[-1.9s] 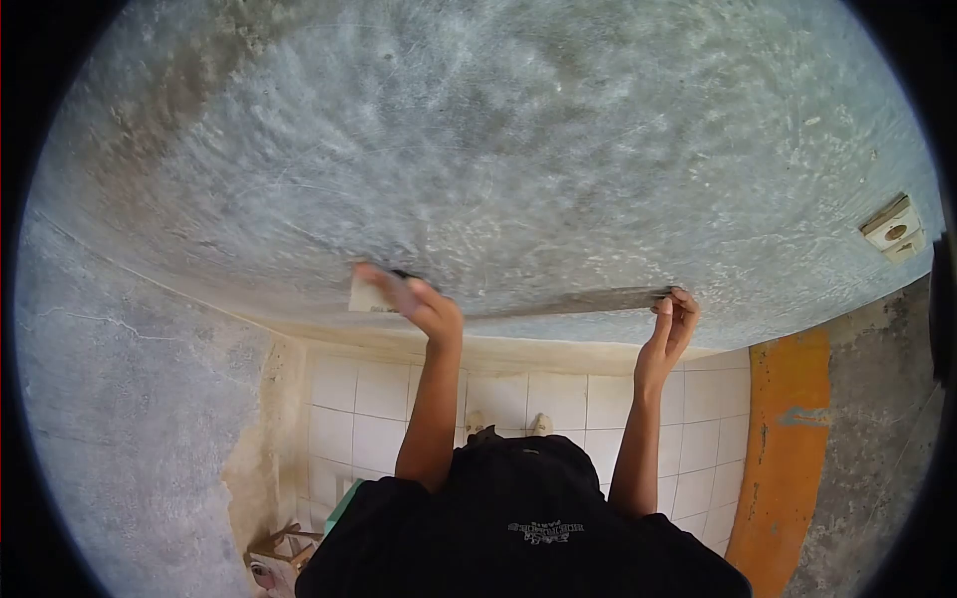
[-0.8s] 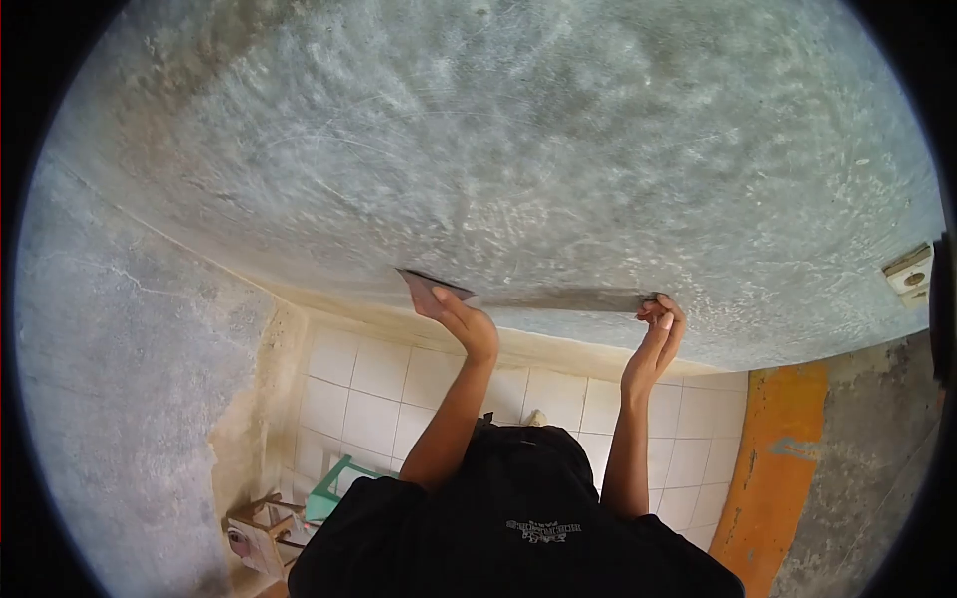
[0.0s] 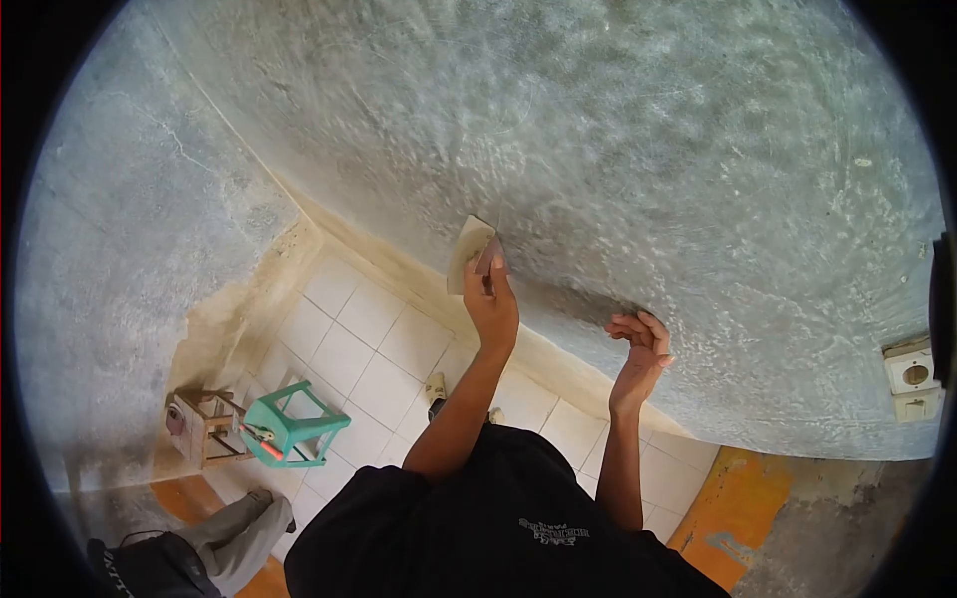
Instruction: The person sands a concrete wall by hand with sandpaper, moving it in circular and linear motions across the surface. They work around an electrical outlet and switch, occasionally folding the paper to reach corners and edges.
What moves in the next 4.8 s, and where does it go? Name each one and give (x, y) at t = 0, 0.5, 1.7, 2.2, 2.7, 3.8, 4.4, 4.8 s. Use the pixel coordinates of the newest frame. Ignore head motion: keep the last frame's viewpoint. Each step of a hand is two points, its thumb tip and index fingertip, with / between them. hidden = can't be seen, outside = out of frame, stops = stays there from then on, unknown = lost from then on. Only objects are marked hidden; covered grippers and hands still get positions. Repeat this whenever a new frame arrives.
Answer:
sheet of sandpaper: (471, 251) (464, 250) (477, 245) (459, 161) (456, 150) (452, 176) (459, 166) (480, 177)
left hand: (494, 258)/(495, 248) (490, 254)/(486, 249) (498, 256)/(500, 249) (491, 194)/(491, 181) (487, 176)/(482, 166) (484, 182)/(484, 176) (480, 168)/(483, 162) (472, 158)/(473, 164)
right hand: (671, 359)/(639, 312) (672, 360)/(639, 314) (660, 342)/(632, 315) (633, 331)/(613, 306) (606, 316)/(594, 292) (623, 316)/(618, 302) (606, 322)/(590, 328) (603, 324)/(586, 332)

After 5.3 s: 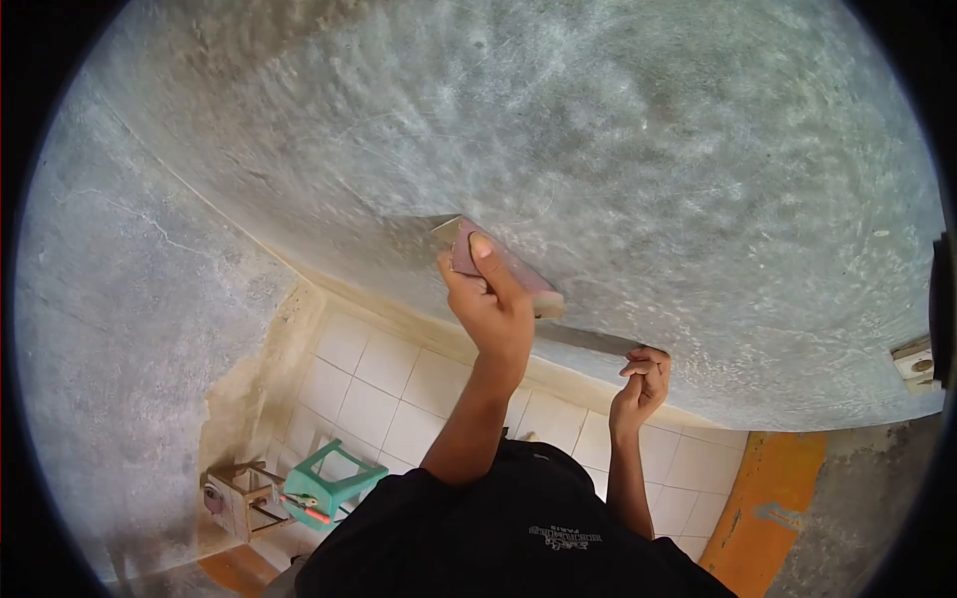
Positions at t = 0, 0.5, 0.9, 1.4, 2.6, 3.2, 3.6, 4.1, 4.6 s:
sheet of sandpaper: (496, 265) (515, 280) (514, 283) (517, 282) (500, 268) (461, 250) (466, 250) (464, 246) (462, 243)
left hand: (494, 247)/(485, 245) (505, 252)/(500, 253) (505, 255)/(505, 252) (501, 256)/(499, 251) (505, 254)/(496, 244) (490, 246)/(481, 234) (513, 256)/(502, 246) (495, 244)/(490, 240) (477, 237)/(474, 231)

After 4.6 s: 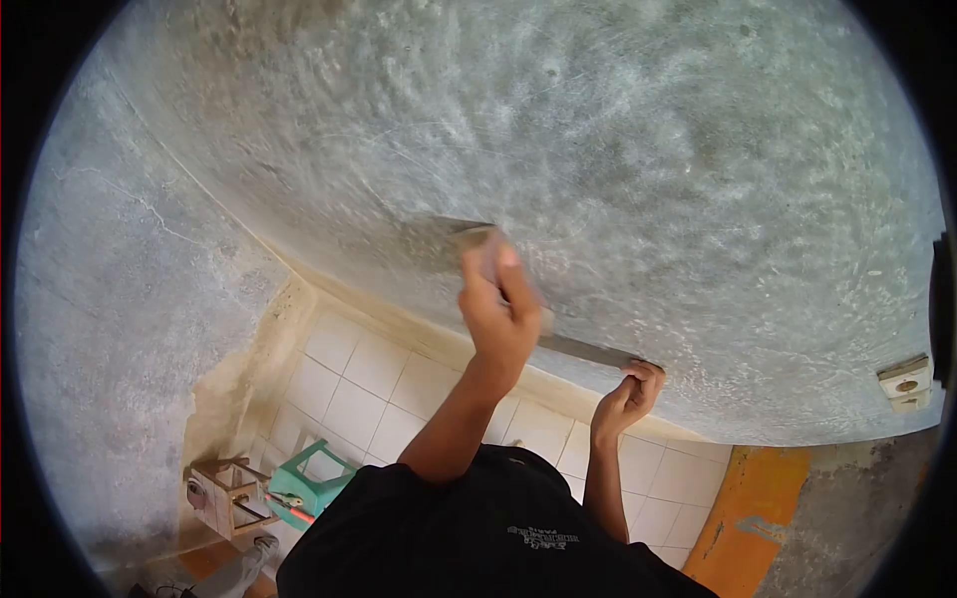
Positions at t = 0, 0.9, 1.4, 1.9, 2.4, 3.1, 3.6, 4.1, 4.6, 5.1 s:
sheet of sandpaper: (487, 256) (493, 264) (486, 272) (494, 283) (644, 307) (689, 382) (727, 384) (675, 365) (681, 377) (608, 344)
left hand: (505, 252)/(499, 244) (481, 289)/(490, 267) (453, 290)/(475, 257) (365, 236)/(379, 227) (345, 256)/(358, 246) (441, 270)/(457, 259) (445, 255)/(465, 246) (448, 250)/(466, 249) stops
right hand: (631, 381)/(624, 373) (465, 314)/(476, 295) (479, 293)/(485, 285) (498, 297)/(506, 277) (573, 304)/(591, 286) (647, 374)/(661, 364) (669, 379)/(700, 366) (644, 372)/(672, 355) (639, 371)/(667, 356) (591, 356)/(617, 334)

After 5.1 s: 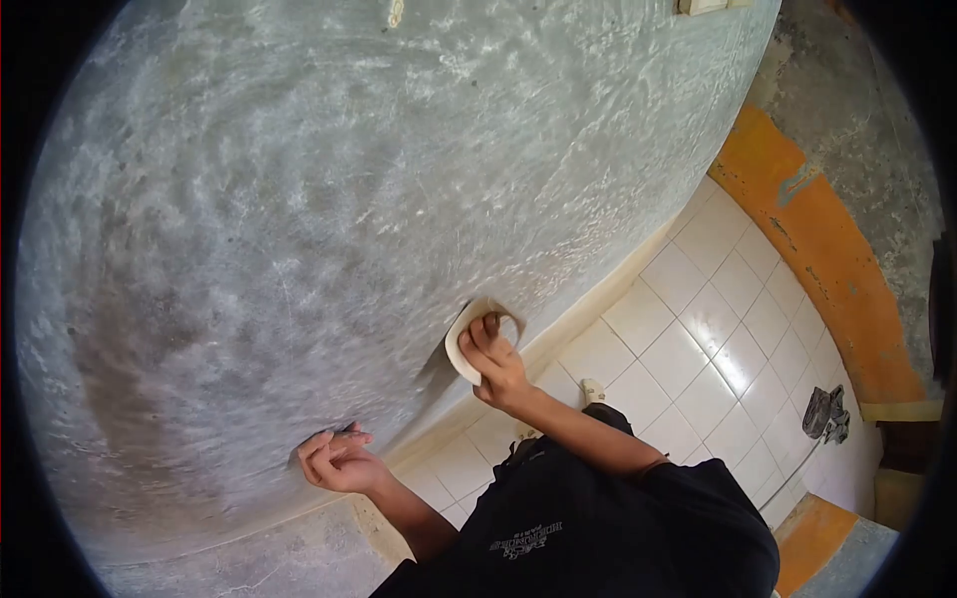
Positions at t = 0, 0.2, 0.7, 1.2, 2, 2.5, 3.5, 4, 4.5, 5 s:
sheet of sandpaper: (480, 330) (543, 255) (628, 138) (612, 92) (616, 5) (714, 67) (664, 90) (582, 126) (478, 196) (503, 121)
left hand: (315, 446)/(323, 433) (316, 446)/(324, 434) (323, 442)/(324, 429) (409, 420)/(364, 411) (430, 368)/(361, 397) (442, 343)/(358, 395) (461, 323)/(363, 386) (372, 445)/(365, 431) (318, 468)/(329, 442) (315, 466)/(326, 443)
right hand: (487, 348)/(470, 322) (500, 318)/(489, 282) (572, 224)/(576, 161) (596, 191)/(580, 125) (560, 130)/(582, 31) (641, 122)/(681, 71) (606, 173)/(611, 110) (534, 215)/(521, 136) (457, 283)/(418, 210) (429, 262)/(415, 175)

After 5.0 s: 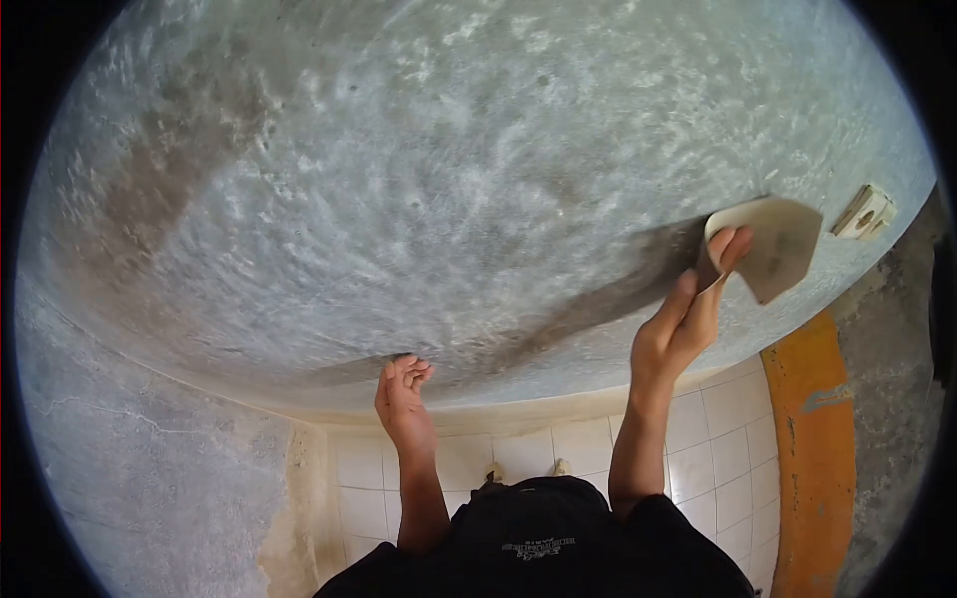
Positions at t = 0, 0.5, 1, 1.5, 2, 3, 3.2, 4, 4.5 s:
sheet of sandpaper: (763, 245) (757, 203) (765, 147) (772, 143) (746, 185) (736, 190) (745, 153) (787, 183) (773, 159)
right hand: (674, 280)/(708, 234) (716, 248)/(735, 188) (728, 217)/(733, 155) (686, 186)/(691, 139) (673, 221)/(664, 159) (653, 214)/(659, 152) (644, 189)/(659, 118) (710, 214)/(696, 144) (713, 216)/(670, 138)

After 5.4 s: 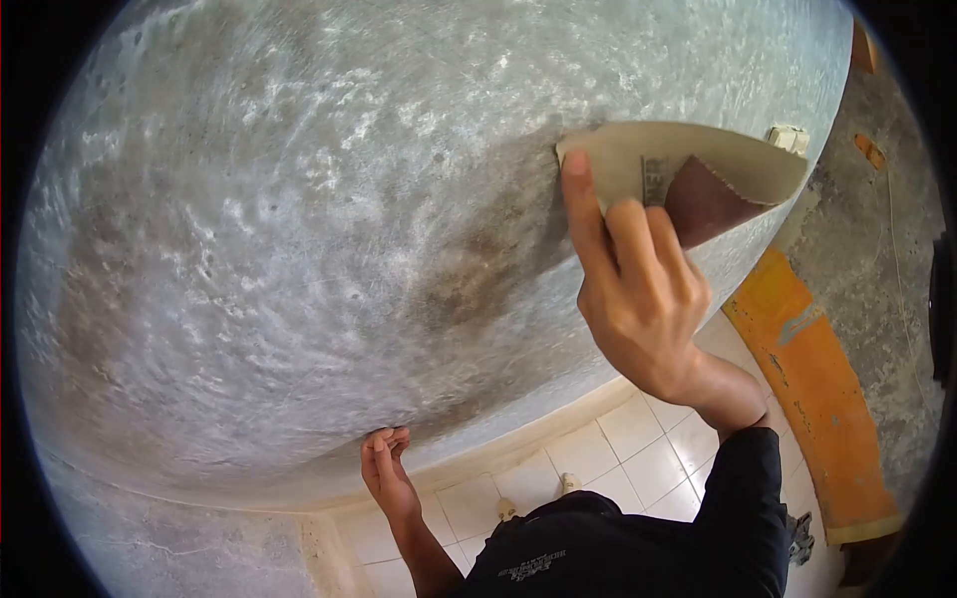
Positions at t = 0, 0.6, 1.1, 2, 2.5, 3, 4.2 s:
sheet of sandpaper: (677, 176) (676, 175) (670, 176) (670, 174) (655, 195) (674, 171) (672, 112)
right hand: (611, 245)/(579, 160) (615, 239)/(562, 161) (616, 241)/(569, 166) (615, 248)/(569, 162) (616, 274)/(565, 199) (634, 248)/(590, 164) (625, 195)/(565, 104)

